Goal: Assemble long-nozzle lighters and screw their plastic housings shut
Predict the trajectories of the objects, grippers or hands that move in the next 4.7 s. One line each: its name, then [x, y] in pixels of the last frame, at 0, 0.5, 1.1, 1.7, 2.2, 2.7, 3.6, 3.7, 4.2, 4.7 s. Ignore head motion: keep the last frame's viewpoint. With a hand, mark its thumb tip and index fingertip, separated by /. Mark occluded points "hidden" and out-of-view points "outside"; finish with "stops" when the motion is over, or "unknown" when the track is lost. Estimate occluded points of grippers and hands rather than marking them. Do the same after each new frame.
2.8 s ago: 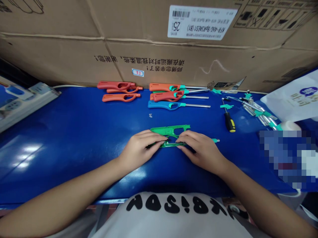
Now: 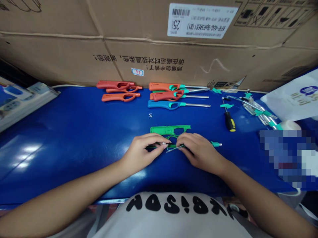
green lighter housing half with metal nozzle: [172, 143] [172, 143] [172, 143] [173, 143] [168, 144] [168, 145] [167, 146] [166, 146] [169, 145] [173, 146]
left hand: [167, 145]/[171, 144] [166, 145]/[171, 143] [163, 142]/[167, 141] [163, 144]/[168, 143] [160, 143]/[167, 139] [163, 144]/[167, 139] [163, 144]/[167, 141] [163, 144]/[167, 141] [164, 143]/[166, 140] [163, 144]/[167, 144]
right hand: [181, 147]/[176, 147] [179, 150]/[178, 149] [185, 152]/[181, 153] [188, 144]/[191, 148] [173, 142]/[170, 138] [172, 141]/[164, 143] [175, 144]/[164, 144] [176, 144]/[164, 144] [175, 141]/[174, 144] [202, 116]/[197, 115]

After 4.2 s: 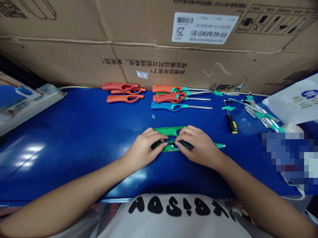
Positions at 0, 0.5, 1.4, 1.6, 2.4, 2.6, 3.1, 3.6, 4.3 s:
teal plastic trigger: [229, 108] [229, 108] [206, 114] [189, 125] [173, 148] [174, 143] [175, 143] [189, 132] [190, 134]
left hand: [167, 144]/[170, 140] [166, 144]/[170, 144] [164, 146]/[168, 143] [168, 148]/[171, 142] [169, 145]/[169, 148] [169, 145]/[169, 143] [165, 146]/[167, 144] [167, 152]/[171, 150] [166, 151]/[172, 151]
right hand: [177, 142]/[177, 145] [204, 118]/[200, 117] [205, 115]/[201, 110] [189, 127]/[186, 122] [174, 152]/[173, 148] [179, 148]/[178, 147] [182, 144]/[180, 147] [195, 135]/[195, 137] [183, 150]/[179, 150]

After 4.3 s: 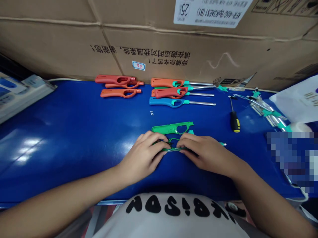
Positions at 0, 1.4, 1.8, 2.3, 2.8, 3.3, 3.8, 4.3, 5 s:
teal plastic trigger: [191, 132] [191, 132] [191, 132] [191, 133] [192, 133] [192, 134] [182, 139] [177, 144] [172, 145]
right hand: [183, 150]/[178, 150] [183, 151]/[178, 149] [183, 149]/[181, 151] [183, 148]/[181, 150] [182, 149]/[179, 151] [195, 138]/[194, 131] [191, 142]/[187, 143] [186, 146]/[183, 148] [180, 149]/[180, 150]

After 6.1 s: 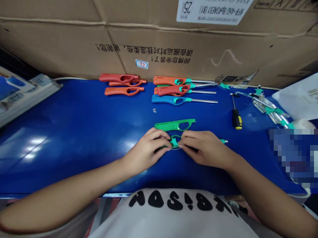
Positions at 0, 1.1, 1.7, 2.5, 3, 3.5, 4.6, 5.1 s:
left hand: [170, 148]/[173, 149] [169, 148]/[172, 148] [169, 148]/[171, 148] [167, 147]/[171, 147] [167, 148]/[171, 146] [164, 149]/[170, 143] [164, 147]/[171, 140] [163, 145]/[170, 139]
right hand: [181, 145]/[179, 148] [188, 146]/[185, 148] [188, 147]/[183, 147] [187, 146]/[184, 146] [183, 146]/[173, 140] [182, 148]/[171, 139] [249, 106]/[254, 103] [247, 109]/[250, 104]

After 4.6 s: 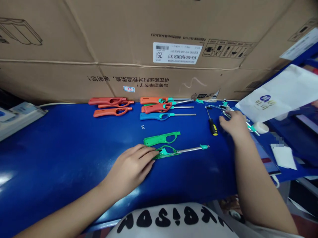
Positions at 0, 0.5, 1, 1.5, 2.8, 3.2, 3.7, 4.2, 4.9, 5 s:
green lighter housing half with metal nozzle: [166, 153] [167, 153] [167, 152] [157, 154] [162, 152] [162, 152] [163, 153] stops
clear gas tank with valve: hidden hidden [224, 120] [166, 146] [159, 159] [154, 157] [154, 152] [154, 152] [152, 158] [152, 158]
left hand: [154, 161]/[160, 154] [153, 159]/[159, 152] [153, 159]/[159, 152] [159, 160]/[160, 143] [162, 163]/[164, 161] [159, 160]/[160, 157] [158, 155]/[157, 154] [159, 155]/[157, 155] [156, 161]/[158, 157] [157, 162]/[159, 157]
right hand: [221, 116]/[224, 113] [220, 118]/[222, 114] [220, 121]/[222, 120] [169, 151]/[168, 144] [165, 156]/[164, 156] [168, 147]/[163, 146] [167, 157]/[165, 157] [167, 159]/[164, 157] [167, 156]/[168, 155] [166, 157]/[167, 156]

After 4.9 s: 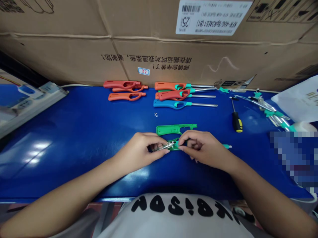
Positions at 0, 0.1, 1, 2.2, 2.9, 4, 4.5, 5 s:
right hand: [180, 147]/[181, 147] [178, 148]/[180, 147] [178, 146]/[176, 148] [178, 148]/[178, 151] [176, 145]/[178, 147] stops

